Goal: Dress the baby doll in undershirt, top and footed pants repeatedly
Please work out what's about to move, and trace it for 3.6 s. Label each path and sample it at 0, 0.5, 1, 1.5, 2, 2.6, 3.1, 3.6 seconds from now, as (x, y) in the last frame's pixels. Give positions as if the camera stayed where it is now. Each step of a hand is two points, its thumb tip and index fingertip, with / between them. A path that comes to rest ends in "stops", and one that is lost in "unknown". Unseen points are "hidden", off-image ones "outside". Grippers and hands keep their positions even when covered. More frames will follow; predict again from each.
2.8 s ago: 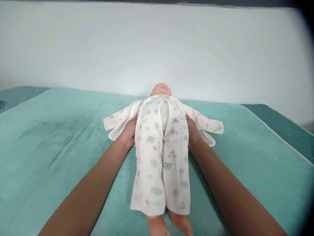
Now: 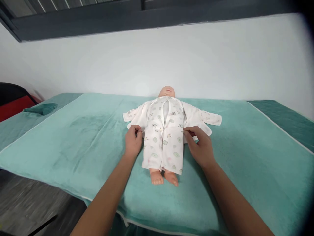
white patterned baby top: (190, 115) (190, 115) (190, 115) (190, 115) (191, 119) (180, 112) (182, 107) (185, 110)
left hand: (139, 132)/(141, 130) (137, 132)/(141, 130) (137, 132)/(141, 131) (137, 132)/(140, 129) (136, 124)/(132, 120) (135, 125)/(133, 123) (134, 124)/(133, 122) (141, 118)/(140, 118)
right hand: (185, 135)/(181, 134) (156, 166)/(157, 165) (164, 172)/(166, 174) (176, 175)/(174, 179) (204, 128)/(211, 129) (170, 129)/(175, 135) (168, 106)/(166, 103) (167, 110)/(168, 102)

